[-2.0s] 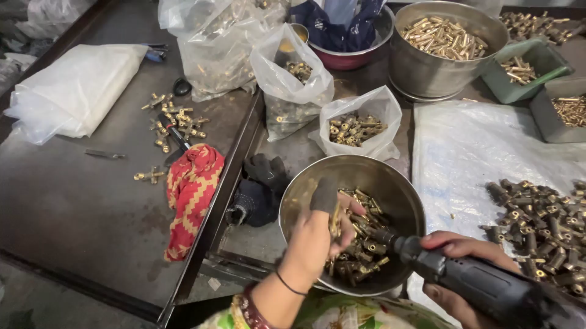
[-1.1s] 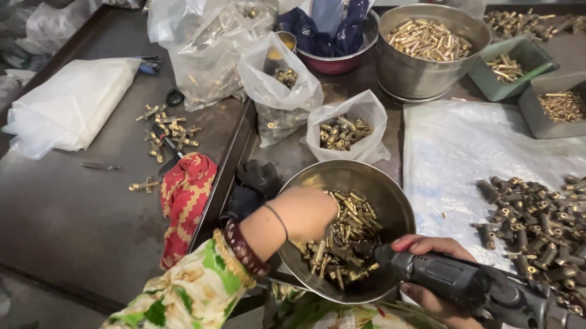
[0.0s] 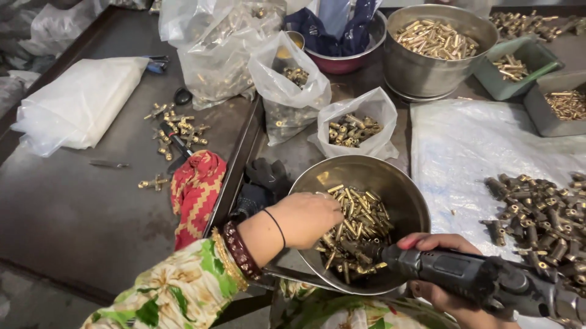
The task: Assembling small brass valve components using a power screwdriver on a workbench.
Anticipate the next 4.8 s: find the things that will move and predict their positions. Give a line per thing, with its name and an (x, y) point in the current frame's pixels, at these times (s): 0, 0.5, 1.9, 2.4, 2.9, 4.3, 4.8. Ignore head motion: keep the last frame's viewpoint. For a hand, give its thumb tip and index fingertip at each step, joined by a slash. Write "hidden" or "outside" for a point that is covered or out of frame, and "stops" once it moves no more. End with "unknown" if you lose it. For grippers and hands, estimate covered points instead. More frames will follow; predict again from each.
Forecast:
left hand: (316, 228)/(331, 222) (318, 218)/(337, 212) (348, 200)/(366, 219) (354, 201)/(370, 225) (349, 202)/(373, 223) (319, 217)/(322, 215) (312, 228)/(325, 215)

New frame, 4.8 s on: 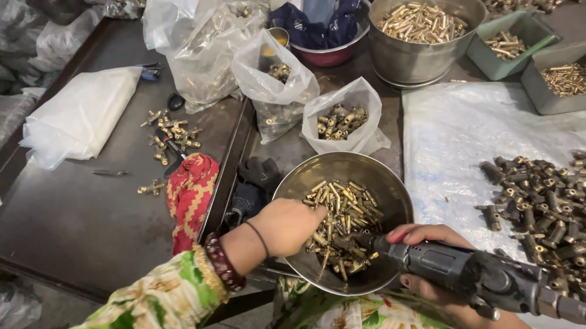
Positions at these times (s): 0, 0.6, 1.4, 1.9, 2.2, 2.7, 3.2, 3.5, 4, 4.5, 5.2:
grey-black power screwdriver: (460, 270) (461, 269) (471, 284) (469, 281) (473, 278) (459, 277) (455, 276) (442, 292) (391, 280) (443, 291) (466, 272)
small brass valve: hidden (341, 193) (329, 223) (334, 218) (326, 205) (329, 221) (330, 221) (331, 227) (335, 229) (334, 225) hidden
left hand: (300, 229)/(313, 215) (340, 219)/(349, 181) (324, 191)/(336, 205) (321, 190)/(336, 187) (320, 194)/(325, 182) (323, 188)/(337, 196) (328, 192)/(339, 194) (329, 194)/(341, 195) (333, 204)/(347, 198) (331, 194)/(344, 199) (335, 223)/(321, 224)
right hand: (406, 279)/(407, 243) (404, 276)/(409, 243) (432, 295)/(455, 253) (441, 285)/(445, 250) (432, 283)/(453, 244) (421, 287)/(439, 247) (436, 284)/(432, 248) (458, 289)/(427, 276) (426, 310)/(415, 298) (447, 295)/(426, 275) (416, 274)/(428, 241)

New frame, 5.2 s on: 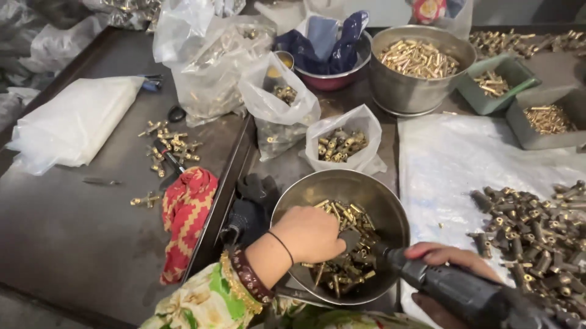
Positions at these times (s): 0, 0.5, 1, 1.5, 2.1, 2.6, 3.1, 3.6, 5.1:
grey-black power screwdriver: (465, 292) (463, 284) (467, 293) (466, 287) (487, 288) (484, 305) (474, 300) (463, 312) (468, 293)
small brass valve: hidden hidden hidden hidden (335, 227) (337, 245) (340, 244) (343, 246) hidden
left hand: (336, 239)/(322, 240) (341, 225)/(331, 223) (337, 194)/(348, 176) (330, 264)/(347, 254) (348, 241)/(357, 215) (337, 208)/(346, 229) (343, 213)/(359, 239) (350, 221)/(360, 245) (316, 244)/(328, 236)
right hand: (416, 293)/(429, 261) (404, 289)/(417, 259) (404, 293)/(413, 263) (409, 297)/(415, 262) (444, 295)/(471, 261) (446, 315)/(469, 276) (434, 314)/(455, 274) (450, 311)/(442, 291) (407, 295)/(413, 260)

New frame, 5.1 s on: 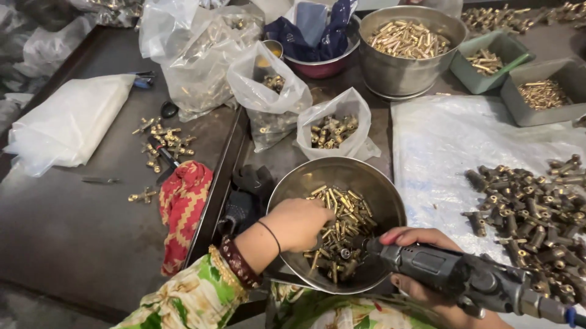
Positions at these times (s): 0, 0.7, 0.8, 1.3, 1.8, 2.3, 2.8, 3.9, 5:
grey-black power screwdriver: (453, 272) (451, 274) (453, 273) (452, 272) (459, 273) (451, 281) (432, 294) (463, 286) (450, 276)
small brass valve: hidden hidden hidden (296, 194) (314, 227) (325, 232) (333, 226) (325, 232) hidden
left hand: (308, 234)/(320, 225) (315, 218)/(315, 212) (314, 213)/(314, 211) (292, 181)/(300, 171) (312, 202)/(319, 203) (321, 199)/(341, 222) (329, 204)/(344, 219) (316, 190)/(347, 216) (325, 230)/(319, 226)
right hand: (395, 278)/(399, 244) (393, 282)/(396, 245) (394, 282)/(397, 244) (392, 279)/(395, 244) (404, 281)/(417, 244) (406, 289)/(423, 253) (434, 297)/(415, 275) (426, 290)/(408, 273) (396, 274)/(399, 240)

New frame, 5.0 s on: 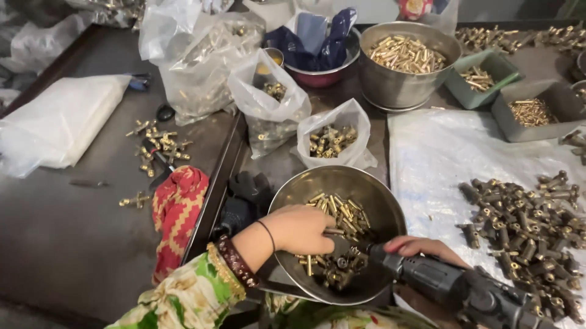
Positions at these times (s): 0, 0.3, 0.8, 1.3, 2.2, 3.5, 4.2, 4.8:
left hand: (326, 237)/(320, 233) (333, 232)/(341, 227) (328, 218)/(348, 207) (333, 180)/(339, 177) (327, 127)/(333, 124) (321, 156)/(333, 151) (320, 245)/(316, 244) (343, 214)/(349, 202)

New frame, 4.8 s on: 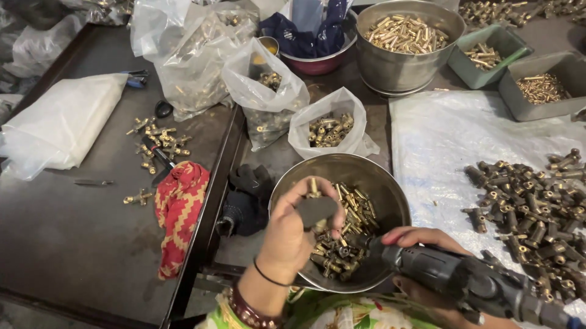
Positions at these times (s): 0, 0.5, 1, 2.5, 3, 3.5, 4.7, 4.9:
grey-black power screwdriver: (453, 274) (461, 282) (458, 277) (439, 287) (460, 266) (453, 270) (467, 268) (466, 266)
small brass valve: (316, 201) (328, 229) (327, 229) (330, 235) (318, 228) hidden hidden hidden
left hand: (332, 208)/(339, 195) (326, 201)/(344, 225) (327, 202)/(346, 224) (337, 208)/(355, 230) (309, 189)/(342, 217) (331, 197)/(321, 193) (312, 271)/(329, 265) (315, 273)/(332, 265)
right hand: (400, 279)/(404, 245) (417, 294)/(434, 256) (419, 292)/(434, 250) (461, 290)/(433, 281) (418, 282)/(425, 244) (395, 272)/(403, 240) (405, 275)/(410, 240) (405, 273)/(410, 237)

